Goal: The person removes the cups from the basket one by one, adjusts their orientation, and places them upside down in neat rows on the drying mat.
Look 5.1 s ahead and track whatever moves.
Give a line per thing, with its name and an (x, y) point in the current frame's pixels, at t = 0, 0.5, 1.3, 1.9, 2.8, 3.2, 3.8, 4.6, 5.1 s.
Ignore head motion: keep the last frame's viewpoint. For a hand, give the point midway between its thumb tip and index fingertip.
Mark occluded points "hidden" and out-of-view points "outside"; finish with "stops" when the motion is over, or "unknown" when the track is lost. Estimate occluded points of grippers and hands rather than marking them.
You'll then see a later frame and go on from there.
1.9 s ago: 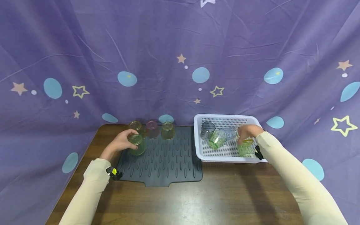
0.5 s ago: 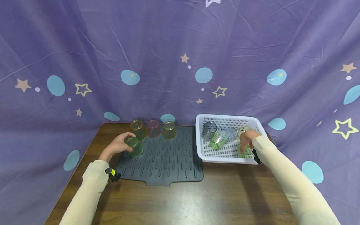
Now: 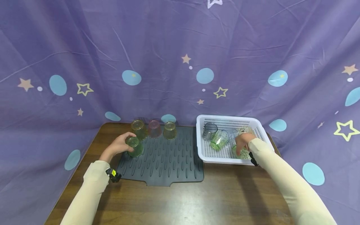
green glass cup: (241, 151) (239, 151) (239, 149) (235, 131) (212, 115) (203, 115) (198, 119) (172, 128) (164, 136)
left hand: (131, 144) (131, 144) (131, 143) (132, 133) (172, 115) (188, 111) (190, 112) (169, 124) (160, 135)
right hand: (236, 153) (237, 154) (235, 150) (232, 131) (211, 112) (202, 113) (198, 115) (217, 118) (231, 123)

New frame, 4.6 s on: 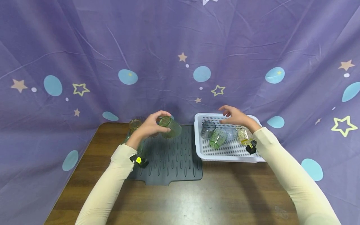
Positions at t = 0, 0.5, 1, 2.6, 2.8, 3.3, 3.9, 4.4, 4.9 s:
green glass cup: (169, 127) (162, 135) (157, 143) stops
amber glass cup: (244, 136) (244, 136) (244, 136) (249, 146) (249, 147) (246, 147) (243, 147) (241, 135) (233, 117)
left hand: (167, 123) (158, 134) (155, 141) (153, 144) (153, 144) (154, 144) (153, 143) (156, 142) (162, 133)
right hand: (215, 116) (229, 121) (234, 125) (242, 139) (241, 141) (238, 143) (235, 143) (236, 129) (233, 112)

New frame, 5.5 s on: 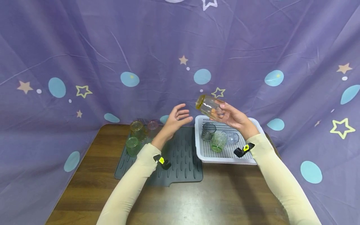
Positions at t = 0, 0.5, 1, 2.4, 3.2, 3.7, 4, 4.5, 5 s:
amber glass cup: (210, 107) (197, 110) (193, 112) (177, 140) (176, 144) stops
left hand: (183, 111) (188, 105) (187, 104) (179, 138) (178, 143) (177, 143) (175, 142) stops
right hand: (212, 103) (200, 106) (199, 109) (224, 134) (224, 136) unknown

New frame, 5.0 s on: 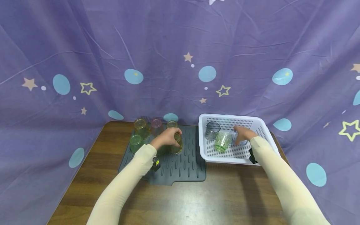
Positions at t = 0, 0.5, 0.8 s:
pale blue glass cup: (238, 137) (237, 123) (225, 111)
left hand: (176, 140) (183, 131) (188, 119)
right hand: (231, 137) (234, 123) (226, 112)

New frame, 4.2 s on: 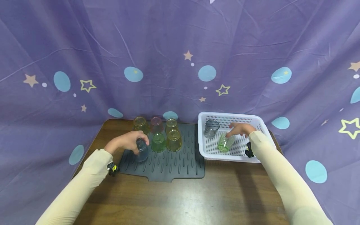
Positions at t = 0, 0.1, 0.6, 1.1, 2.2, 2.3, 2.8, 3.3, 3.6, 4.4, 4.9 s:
green glass cup: (226, 142) (226, 143) (226, 143) (225, 144) (229, 145) (230, 145) (234, 136) (229, 111) (217, 104) (196, 105) (186, 105)
left hand: (138, 150) (137, 151) (136, 154) (136, 155) (135, 153) (135, 154) (142, 149) (157, 125) (170, 110) (189, 100) (181, 100)
right hand: (224, 133) (224, 133) (225, 136) (219, 138) (221, 139) (222, 139) (227, 131) (228, 107) (218, 101) (198, 100) (201, 99)

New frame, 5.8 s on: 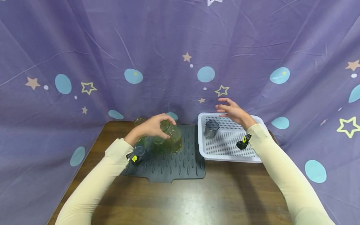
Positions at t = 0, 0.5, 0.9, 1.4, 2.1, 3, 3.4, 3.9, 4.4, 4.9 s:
green glass cup: (170, 131) (164, 141) (163, 150) (160, 151) (158, 151) (157, 151) (157, 151) (157, 151) (157, 151) hidden
dark gray glass cup: (211, 129) (211, 129) (211, 129) (211, 129) (211, 129) (210, 128) (210, 128) (212, 127) (205, 115) (197, 110)
left hand: (168, 132) (161, 143) (159, 151) (158, 153) (155, 153) (156, 151) (161, 147) (169, 127) (181, 111) (185, 105)
right hand: (214, 103) (216, 107) (215, 108) (213, 111) (213, 117) (206, 125) (205, 128) (210, 124) (207, 110) (199, 105)

